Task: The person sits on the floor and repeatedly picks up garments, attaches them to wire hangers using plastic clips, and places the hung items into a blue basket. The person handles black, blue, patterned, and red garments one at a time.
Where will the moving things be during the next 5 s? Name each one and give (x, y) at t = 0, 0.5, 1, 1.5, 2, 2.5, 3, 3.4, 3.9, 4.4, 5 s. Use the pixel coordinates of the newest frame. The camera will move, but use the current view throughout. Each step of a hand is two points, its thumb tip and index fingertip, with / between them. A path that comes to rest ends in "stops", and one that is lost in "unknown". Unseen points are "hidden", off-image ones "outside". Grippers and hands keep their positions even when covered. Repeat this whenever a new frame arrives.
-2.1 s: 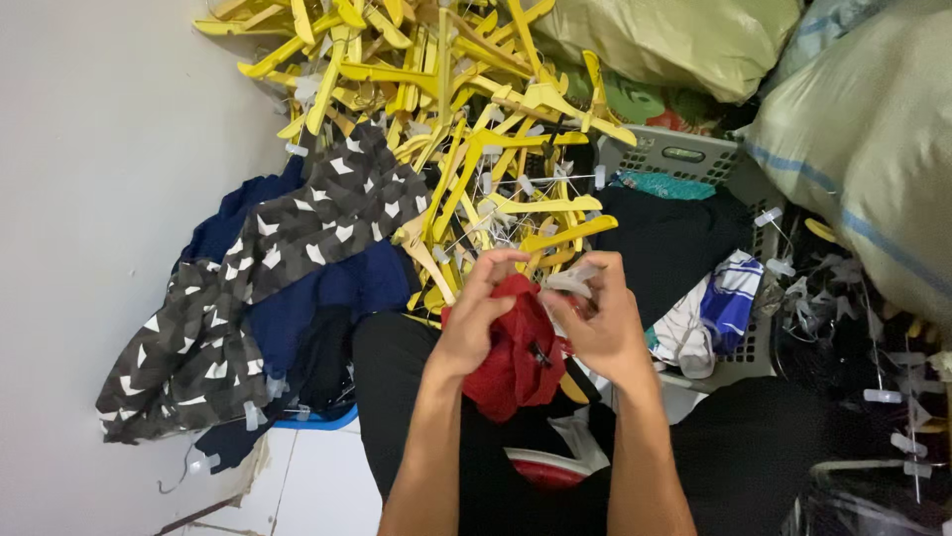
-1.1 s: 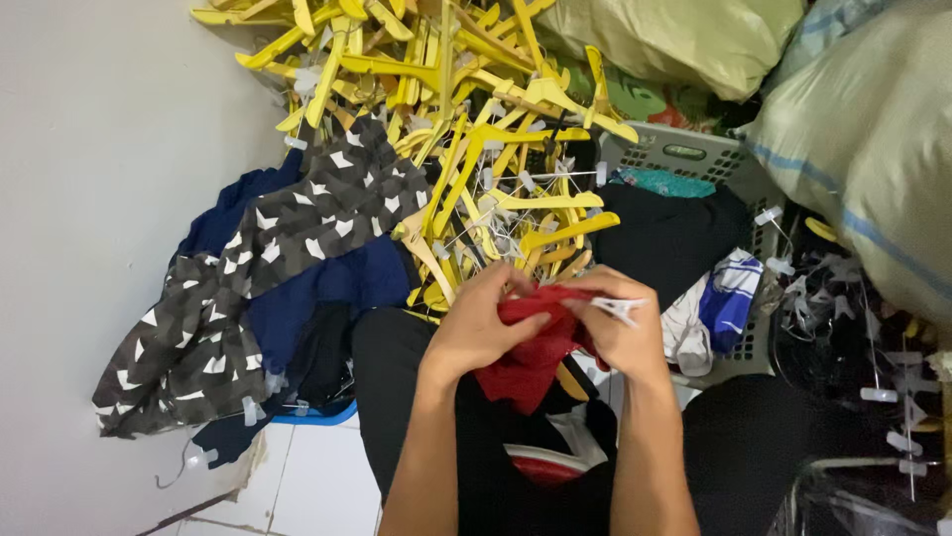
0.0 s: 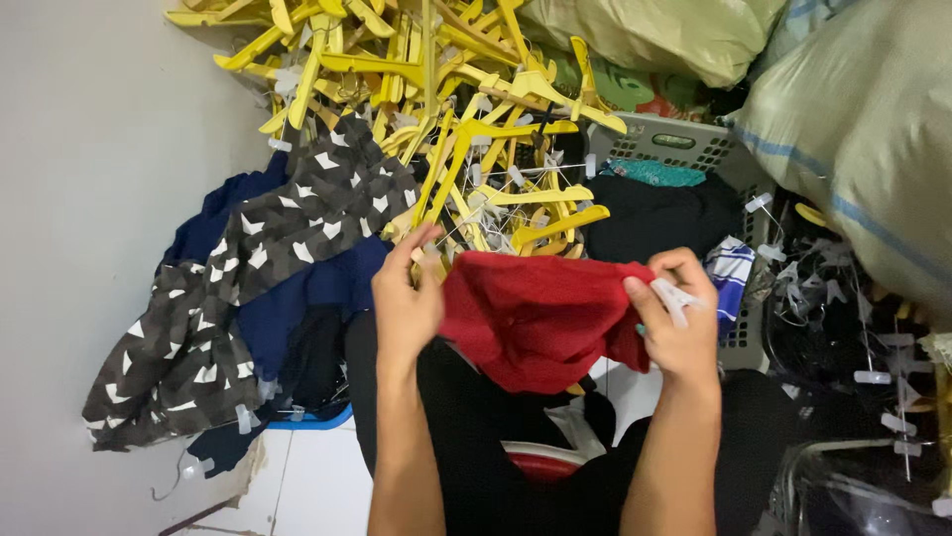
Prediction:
red garment: (540, 319) (535, 353) (540, 352) (537, 354) (532, 354) (534, 347) (534, 353) (527, 358) (523, 365) (509, 349) (524, 327)
wire hanger with plastic clips: (674, 301) (617, 285) (599, 288) (574, 284) (567, 285) (564, 276) (593, 289) (594, 288) (587, 297) (596, 288) (531, 256)
left hand: (449, 258)/(448, 233) (534, 297)/(527, 290) (526, 302)/(532, 283) (516, 307)/(533, 273) (524, 298)/(521, 292) (518, 293)/(518, 281) (524, 296)/(522, 287) (517, 301)/(519, 292) (530, 305)/(525, 281) (478, 277)/(490, 276) (415, 270)/(428, 266)
right hand: (626, 279)/(646, 277) (572, 316)/(612, 269) (598, 281)/(580, 260) (575, 293)/(566, 273) (571, 287)/(560, 275) (572, 286)/(564, 262) (558, 278)/(555, 278) (541, 293)/(537, 283) (534, 301)/(525, 270) (532, 321)/(547, 273) (660, 290)/(639, 256)

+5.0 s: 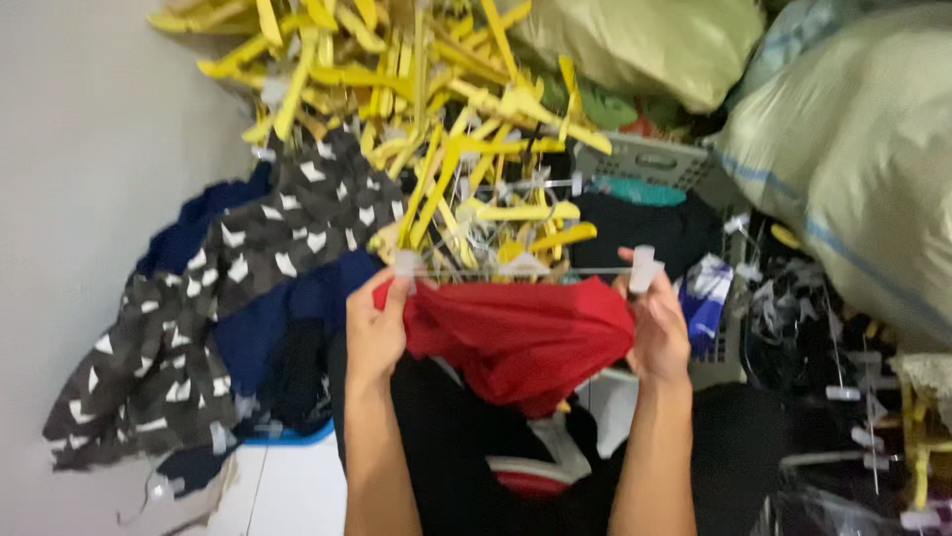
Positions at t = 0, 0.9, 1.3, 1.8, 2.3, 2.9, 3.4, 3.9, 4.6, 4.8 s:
red garment: (515, 337) (502, 378) (514, 375) (521, 348) (509, 345) (517, 351) (518, 354) (526, 354) (516, 355) (514, 354)
wire hanger with plastic clips: (522, 266) (454, 316) (459, 321) (482, 299) (475, 297) (469, 303) (474, 302) (473, 302) (511, 296) (490, 307)
left hand: (407, 279)/(420, 275) (530, 298)/(518, 283) (529, 321)/(523, 290) (512, 314)/(498, 281) (506, 295)/(511, 273) (533, 308)/(537, 284) (542, 313)/(541, 301) (544, 328)/(545, 317) (517, 301)/(519, 298) (509, 292)/(519, 289)
right hand: (648, 302)/(628, 268) (542, 336)/(533, 299) (545, 331)/(562, 296) (549, 329)/(547, 310) (544, 327)/(544, 308) (553, 334)/(549, 321) (546, 324)/(558, 315) (589, 275)/(571, 283) (537, 340)/(539, 333) (537, 320)/(532, 313)

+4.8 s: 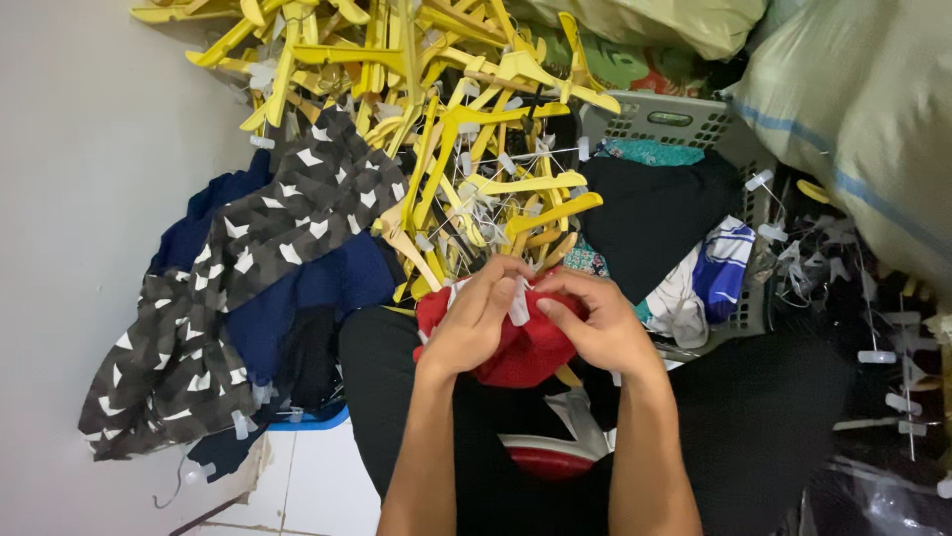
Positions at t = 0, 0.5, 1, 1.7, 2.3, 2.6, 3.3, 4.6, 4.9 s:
red garment: (518, 342) (515, 339) (521, 335) (518, 336) (521, 347) (533, 317) (555, 299) (533, 332) (536, 336)
wire hanger with plastic clips: (491, 295) (499, 292) (497, 295) (459, 298) (455, 306) (499, 280) (571, 244) (550, 282) (565, 276)
left hand: (509, 278)/(521, 275) (509, 280)/(529, 275) (520, 278)/(530, 277) (544, 295)/(546, 286) (553, 304)/(540, 289) (508, 271)/(496, 264) (466, 274)/(457, 250) (527, 285)/(520, 274) (532, 285)/(519, 278)
right hand: (541, 306)/(536, 299) (528, 305)/(531, 297) (551, 320)/(555, 307) (564, 298)/(563, 291) (550, 337)/(540, 290) (590, 276)/(584, 262) (705, 248)/(684, 236) (554, 287)/(553, 279) (555, 278)/(553, 270)

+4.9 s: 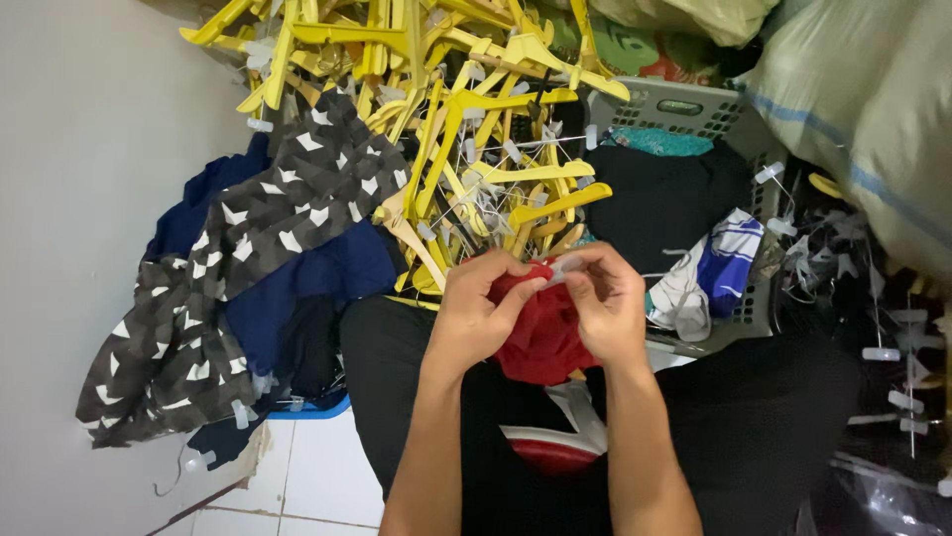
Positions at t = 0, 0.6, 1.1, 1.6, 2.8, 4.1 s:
red garment: (541, 333) (542, 315) (555, 317) (554, 301) (550, 337) (531, 344)
wire hanger with plastic clips: (573, 272) (550, 251) (591, 266) (597, 254) (550, 282) (572, 290)
left hand: (539, 282)/(526, 275) (449, 240)/(461, 235) (417, 261)/(429, 260) (436, 258)/(434, 253) (528, 291)/(528, 291) (525, 298)/(507, 255)
right hand: (562, 274)/(559, 266) (687, 248)/(684, 238) (688, 266)/(687, 266) (688, 273)/(688, 275) (559, 287)/(537, 257) (541, 299)/(535, 272)

